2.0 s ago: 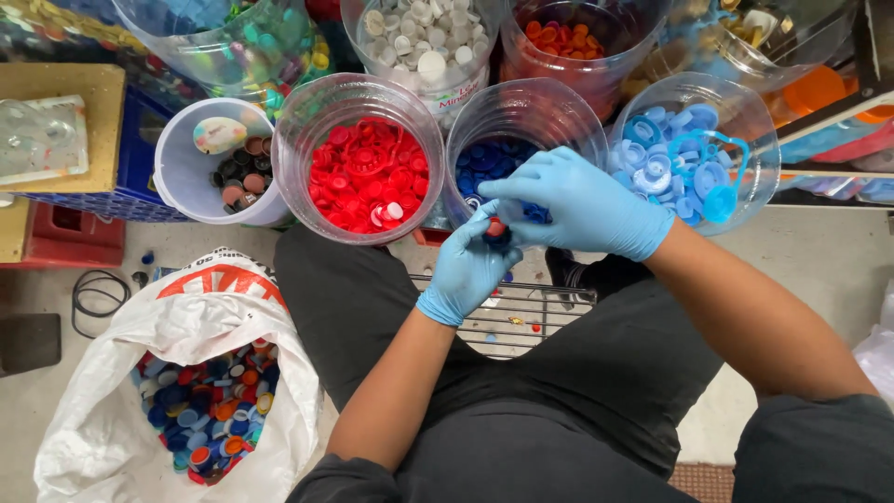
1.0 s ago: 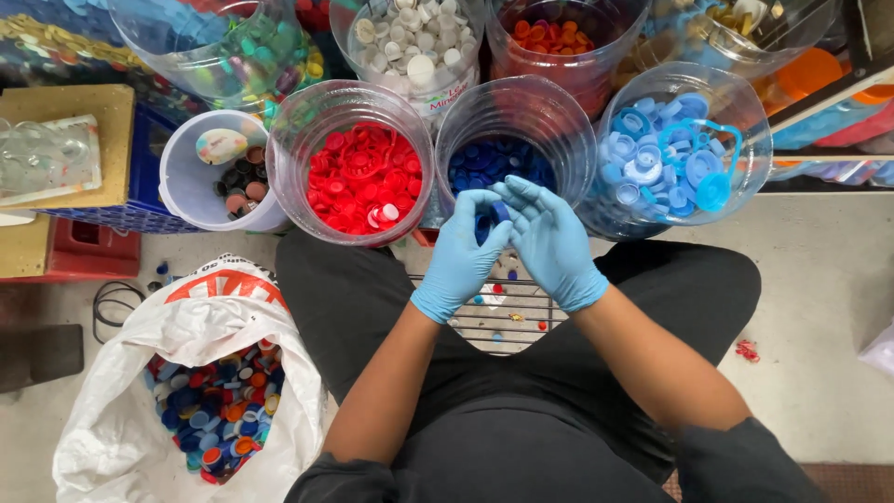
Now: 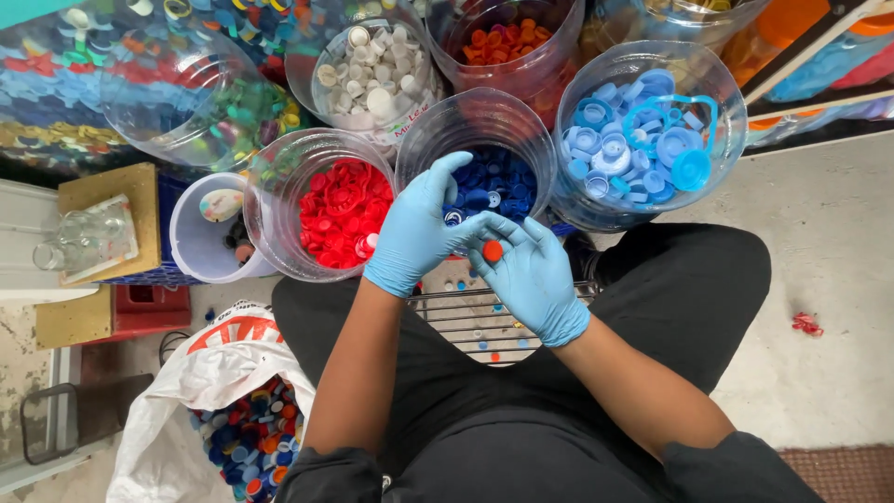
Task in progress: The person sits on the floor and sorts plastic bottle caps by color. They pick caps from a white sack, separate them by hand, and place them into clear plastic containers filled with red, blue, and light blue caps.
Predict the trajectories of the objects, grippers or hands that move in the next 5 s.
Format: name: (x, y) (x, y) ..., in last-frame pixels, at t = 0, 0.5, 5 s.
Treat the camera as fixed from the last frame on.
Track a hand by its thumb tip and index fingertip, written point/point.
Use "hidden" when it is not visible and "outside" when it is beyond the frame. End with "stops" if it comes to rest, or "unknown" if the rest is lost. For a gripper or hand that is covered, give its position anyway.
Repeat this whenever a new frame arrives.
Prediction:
dark blue bottle cap: (457, 195) (443, 157) hidden
left hand: (480, 221)/(469, 162) (455, 176)/(462, 136) (239, 416)/(222, 410)

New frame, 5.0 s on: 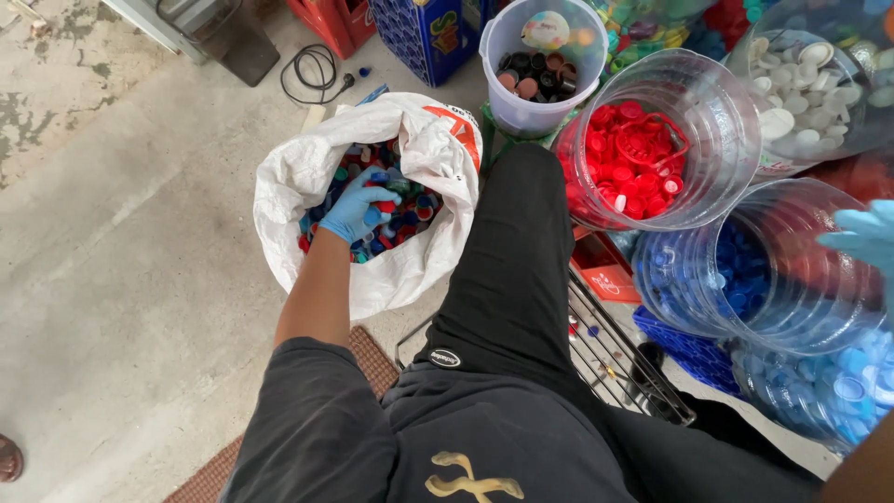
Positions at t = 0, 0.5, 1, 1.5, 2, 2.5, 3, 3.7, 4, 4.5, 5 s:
handful of mixed bottle caps: (387, 193) (409, 208) (388, 211) (368, 219) (359, 221) (396, 208) (550, 216) (707, 346) (701, 363) (659, 317) (641, 287)
red bottle cap with liner: hidden hidden hidden hidden hidden hidden hidden (735, 330) (754, 356) (777, 290) (725, 282)
left hand: (395, 196)/(387, 177) (420, 220)/(402, 198) (409, 232)/(395, 210) (355, 193)/(363, 195) (345, 189)/(364, 195) (371, 177)/(401, 184) (536, 176)/(558, 194) (733, 324)/(730, 339) (733, 357)/(713, 357) (696, 296)/(691, 310) (655, 253)/(657, 273)

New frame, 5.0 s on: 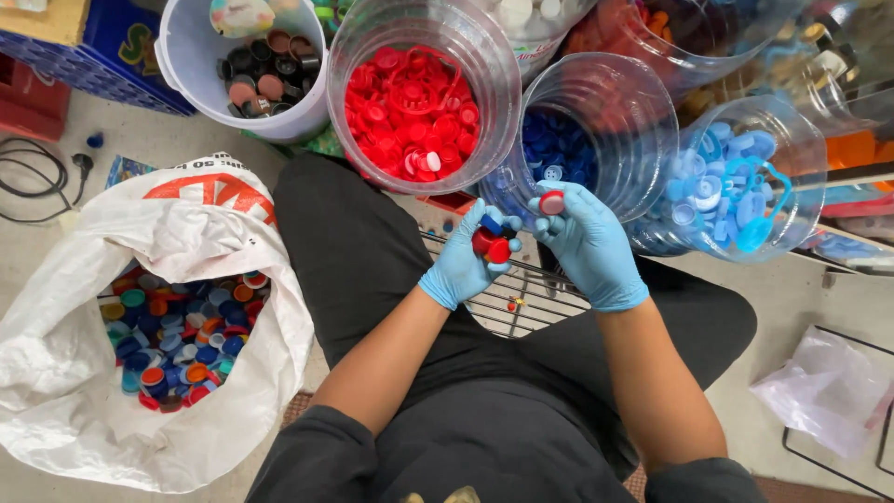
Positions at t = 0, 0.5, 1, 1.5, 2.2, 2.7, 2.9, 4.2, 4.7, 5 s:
handful of mixed bottle caps: (492, 242) (497, 247) (488, 248) (496, 252) (496, 253) (502, 267) (501, 267) (500, 258) (498, 258) (491, 256)
red bottle cap with liner: (552, 203) (560, 232) (524, 255) (537, 241) (523, 245) (528, 265) (530, 265) (529, 252) (524, 253) (517, 247)
left hand: (486, 202)/(497, 221) (486, 207)/(502, 217) (495, 215)/(496, 228) (530, 251)/(534, 229) (526, 255)/(529, 247) (532, 280)/(531, 258) (534, 284)/(533, 261) (529, 264)/(533, 256) (524, 264)/(528, 254) (517, 256)/(521, 247)
right hand: (565, 193)/(548, 186) (554, 232)/(548, 210) (513, 259)/(516, 233) (532, 245)/(542, 224) (527, 257)/(534, 234) (525, 280)/(535, 258) (525, 281)/(540, 261) (557, 254)/(565, 256) unknown

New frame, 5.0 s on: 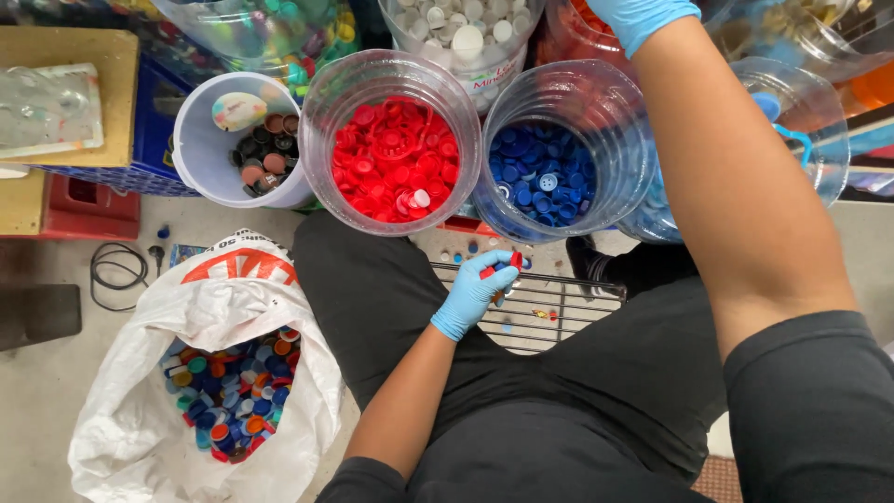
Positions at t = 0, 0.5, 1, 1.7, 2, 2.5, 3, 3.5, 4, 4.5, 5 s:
handful of mixed bottle caps: (492, 272) (494, 273) (468, 274) (477, 263) (478, 262) (491, 267) (464, 279) (461, 271) hidden hidden hidden
red bottle cap: hidden hidden hidden (473, 259) (473, 256) (490, 259) (509, 177) hidden hidden hidden hidden
large orange bottle cap: hidden hidden (472, 288) (481, 273) (484, 271) (473, 278) (463, 286) (459, 285) (466, 278) (456, 264) (460, 271)
left hand: (517, 268)/(520, 259) (509, 254)/(513, 248) (446, 239)/(476, 251) (467, 220)/(493, 218) (461, 220)/(494, 220) (461, 213)/(494, 213) (467, 249)/(474, 224) (470, 245)/(460, 218) (475, 233)/(463, 208) (492, 243)/(471, 207) (488, 245)/(477, 204)

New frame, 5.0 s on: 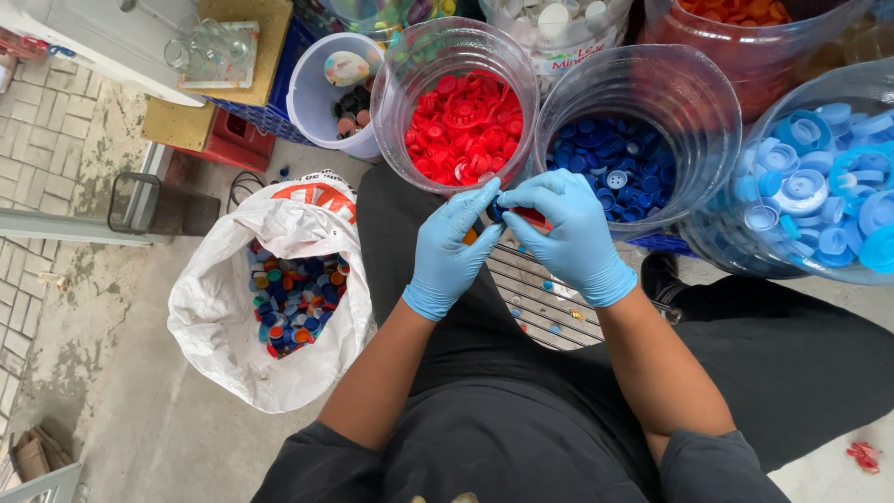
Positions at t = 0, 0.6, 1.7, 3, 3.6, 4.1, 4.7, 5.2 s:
dark blue bottle cap: (497, 208) hidden (669, 101) hidden hidden hidden hidden hidden
black bottle cap: hidden hidden (447, 196) (335, 92) hidden hidden hidden hidden
large orange bottle cap: (469, 238) hidden (425, 214) hidden hidden (471, 169) (523, 209) (568, 190)
white cap liner: hidden hidden hidden hidden hidden hidden (509, 227) (523, 215)
left hand: (506, 221)/(497, 176) (500, 228)/(512, 190) (458, 203)/(446, 180) (342, 105)/(332, 83) (324, 81)/(317, 70) (458, 88)/(509, 109) (492, 152)/(540, 159) (523, 215)/(544, 165)
right hand: (505, 212)/(502, 198) (510, 218)/(510, 216) (679, 131)/(671, 99) (659, 145)/(656, 153) (658, 142)/(653, 148) (528, 202)/(537, 164) (523, 223)/(512, 182) (568, 192)/(562, 152)

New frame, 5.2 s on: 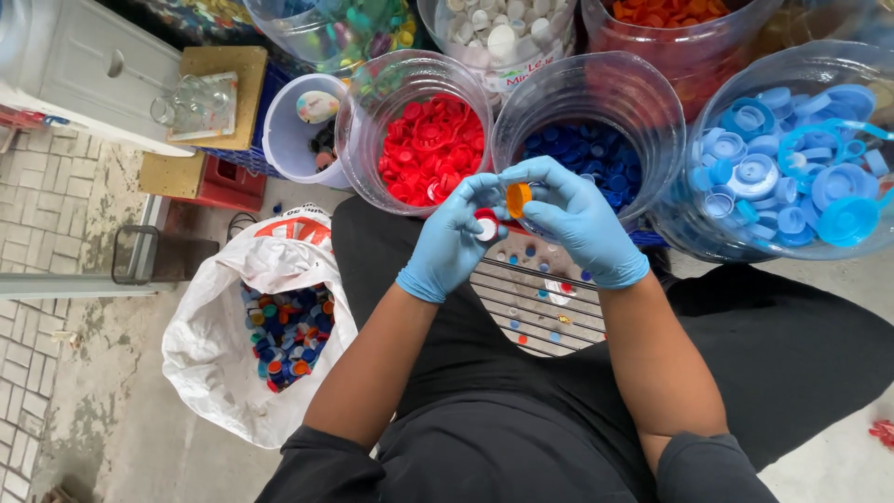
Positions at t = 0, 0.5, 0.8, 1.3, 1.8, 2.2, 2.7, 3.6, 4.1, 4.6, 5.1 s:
red bottle cap: (485, 224) (500, 220) (489, 229) (478, 234) (467, 246) (470, 235) (474, 232) (502, 233) (515, 222) (519, 215) (609, 166)
large orange bottle cap: (518, 200) (796, 113) (824, 106) (711, 138) (615, 166) (548, 185) (763, 46) hidden hidden hidden hidden
white cap liner: (485, 228) (500, 220) (487, 229) (476, 232) hidden hidden hidden hidden (506, 221) (511, 220) outside
left hand: (484, 227)/(499, 178) (506, 217)/(511, 200) (496, 194)/(512, 198) (484, 255)/(492, 227) (471, 224)/(493, 227) (478, 251)/(489, 221) (473, 230)/(496, 240) (500, 246)/(517, 244) (510, 223)/(524, 233) (506, 210)/(516, 238) outside/(492, 33)
right hand: (519, 202)/(508, 165) (791, 133)/(831, 88) (800, 138)/(883, 88) outside unknown

